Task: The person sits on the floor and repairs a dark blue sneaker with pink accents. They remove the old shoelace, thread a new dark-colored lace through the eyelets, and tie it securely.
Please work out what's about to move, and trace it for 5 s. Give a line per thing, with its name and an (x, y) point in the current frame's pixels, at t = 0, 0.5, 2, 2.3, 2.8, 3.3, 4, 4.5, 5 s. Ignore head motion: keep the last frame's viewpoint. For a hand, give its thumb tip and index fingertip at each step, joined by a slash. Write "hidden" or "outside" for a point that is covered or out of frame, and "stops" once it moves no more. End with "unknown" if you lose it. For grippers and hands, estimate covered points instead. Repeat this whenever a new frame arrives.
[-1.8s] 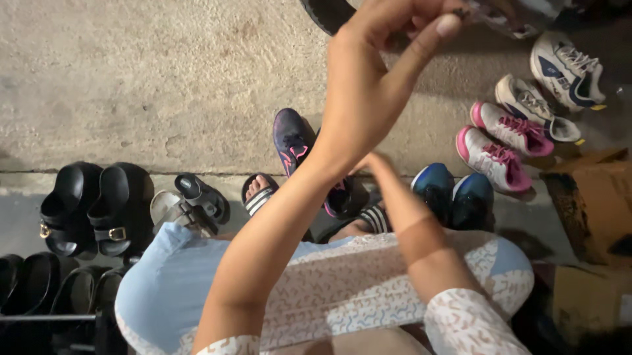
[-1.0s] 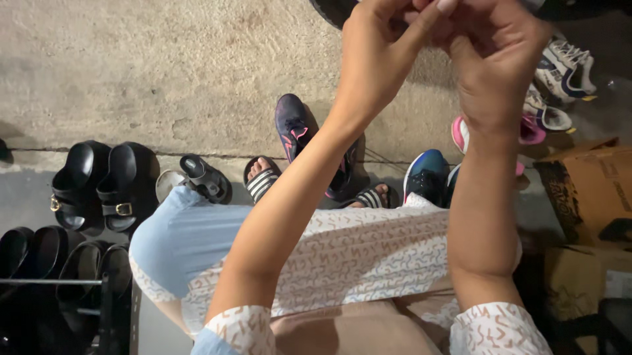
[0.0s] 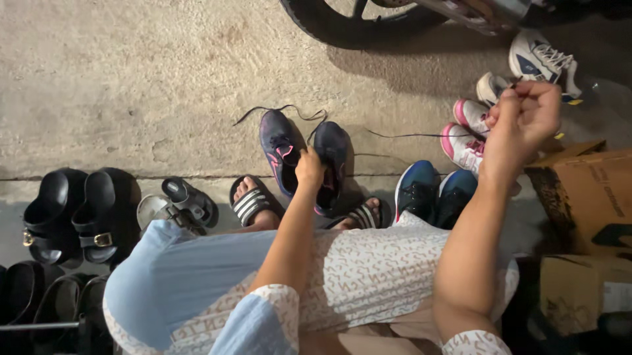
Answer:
dark blue sneaker with pink accents: (332, 166) (329, 163) (338, 152) (347, 112) (328, 127) (319, 157) (345, 162) (330, 164) (312, 139)
dark shoelace: (395, 136) (404, 130) (395, 144) (375, 148) (318, 120) (311, 130) (307, 136) (329, 142) (335, 113)
left hand: (323, 168)/(311, 152) (315, 169)/(312, 157) (321, 146)/(317, 141) (324, 111)/(322, 96) (304, 134)/(304, 113) (292, 131)/(297, 121) (318, 166)/(310, 162) (325, 165)/(316, 166) (315, 138)/(296, 139)
right hand: (508, 92)/(515, 92) (510, 91)/(519, 91) (436, 100)/(439, 94) (395, 99)/(394, 90) (329, 120)/(334, 121) (337, 129)/(340, 128) (377, 139)/(378, 137) (346, 170)/(350, 167) (314, 172)/(316, 162)

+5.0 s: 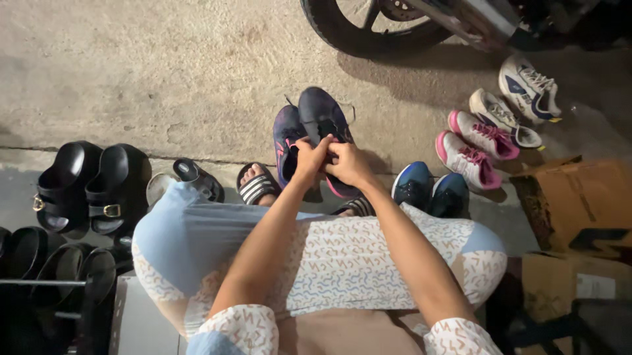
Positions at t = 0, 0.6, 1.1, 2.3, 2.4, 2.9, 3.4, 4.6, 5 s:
dark blue sneaker with pink accents: (328, 133) (338, 133) (339, 131) (358, 110) (358, 111) (364, 110) (367, 119) (368, 150) (367, 149)
dark shoelace: (350, 112) (373, 121) (386, 108) (342, 105) (343, 106) (349, 107) (349, 107) hidden (369, 91)
left hand: (329, 135)/(309, 137) (319, 129)/(314, 121) (319, 130)/(314, 119) (340, 127)/(340, 110) (340, 126)/(340, 108) (343, 126)/(345, 108) (343, 131)/(344, 107) (351, 138)/(348, 133) (349, 137)/(347, 132)
right hand: (326, 165)/(328, 156) (414, 103)/(410, 110) (437, 88)/(436, 89) (351, 117)/(355, 114) (352, 116)/(355, 114) (353, 118)/(360, 114) (357, 112)/(357, 106) unknown

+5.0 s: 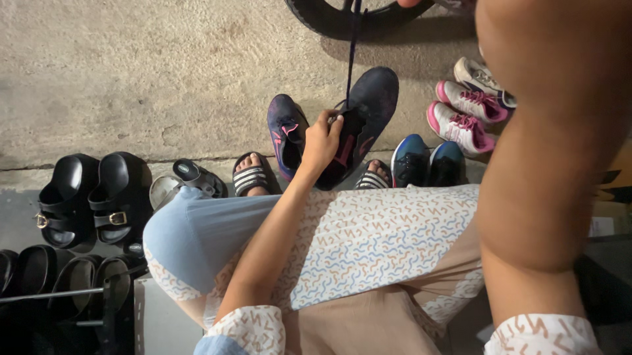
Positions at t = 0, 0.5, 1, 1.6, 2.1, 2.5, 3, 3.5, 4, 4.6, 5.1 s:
dark blue sneaker with pink accents: (357, 125) (356, 117) (354, 111) (355, 117) (361, 122) (361, 122) (363, 129) (371, 124) (358, 119) (359, 111) (355, 111)
dark shoelace: (352, 57) (363, 62) (317, 118) (308, 68) (345, 91) (354, 98) (352, 104) (365, 110) (364, 95) (379, 65) (374, 78)
left hand: (339, 117)/(336, 113) (335, 111)/(329, 106) (332, 109)/(328, 106) (335, 111)/(329, 110) (343, 111)/(338, 108) (346, 112)/(341, 108) (345, 115)/(341, 113) (366, 138)/(354, 122) (359, 129)/(358, 119) (352, 136)/(358, 130) (351, 136)/(358, 131)
right hand: outside/(461, 5) outside/(476, 5) (404, 7)/(404, 19) (396, 35)/(389, 34) (373, 97)/(371, 96) (371, 113)/(369, 107) (369, 126)/(371, 122) (369, 119)/(369, 115) (368, 102)/(369, 108) (463, 30)/(454, 32) unknown

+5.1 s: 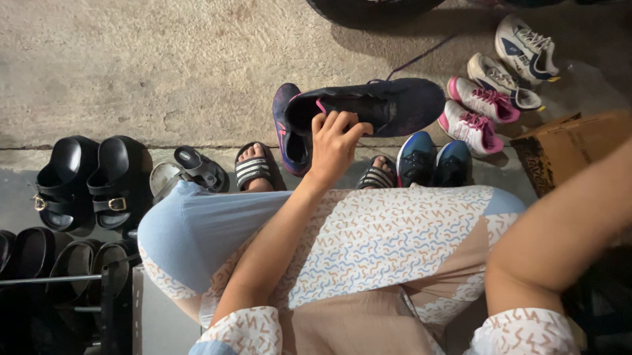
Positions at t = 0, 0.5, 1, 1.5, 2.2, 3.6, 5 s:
dark blue sneaker with pink accents: (367, 108) (369, 111) (367, 108) (356, 100) (345, 91) (373, 121) (364, 122)
dark shoelace: (391, 75) (385, 87) (384, 97) (378, 106) (394, 122) (395, 111) (393, 108)
left hand: (361, 135)/(369, 130) (362, 137)/(371, 131) (362, 133)/(372, 128) (353, 127)/(362, 120) (342, 120)/(349, 111) (379, 157)/(388, 141) (372, 155)/(379, 141)

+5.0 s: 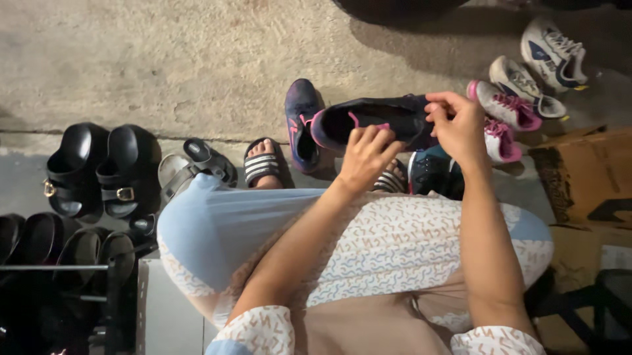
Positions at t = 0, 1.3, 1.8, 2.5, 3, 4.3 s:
dark blue sneaker with pink accents: (387, 121) (399, 127) (397, 123) (391, 125) (395, 138) (398, 145)
dark shoelace: (419, 108) (401, 107) (392, 109) (427, 98) (412, 124) (410, 124)
left hand: (393, 155)/(403, 142) (393, 116)/(391, 110) (387, 109)/(384, 105) (379, 112)/(383, 108) (390, 124)/(391, 116) (405, 132)/(402, 124)
right hand: (430, 108)/(427, 96) (408, 112)/(412, 109) (394, 115)/(399, 110) (443, 99)/(442, 93) (419, 125)/(422, 118) (415, 120)/(417, 116)

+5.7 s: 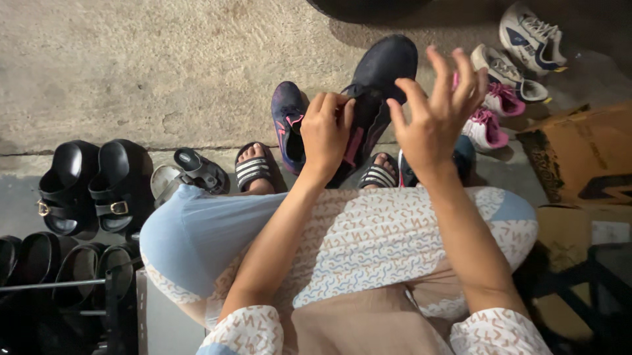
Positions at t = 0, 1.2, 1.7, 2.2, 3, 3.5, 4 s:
dark blue sneaker with pink accents: (365, 106) (328, 90) (342, 91) (357, 96) (365, 101) stops
dark shoelace: (354, 94) (411, 118) (403, 126) (397, 132) (391, 137) (387, 131) (378, 110)
left hand: (352, 103)/(346, 104) (305, 85)/(302, 91) (318, 88)/(315, 89) (331, 90)/(332, 80) (335, 96)/(333, 82) (337, 97)/(340, 90) (336, 98)/(339, 93)
right hand: (390, 105)/(404, 96) (599, 174)/(604, 165) unknown

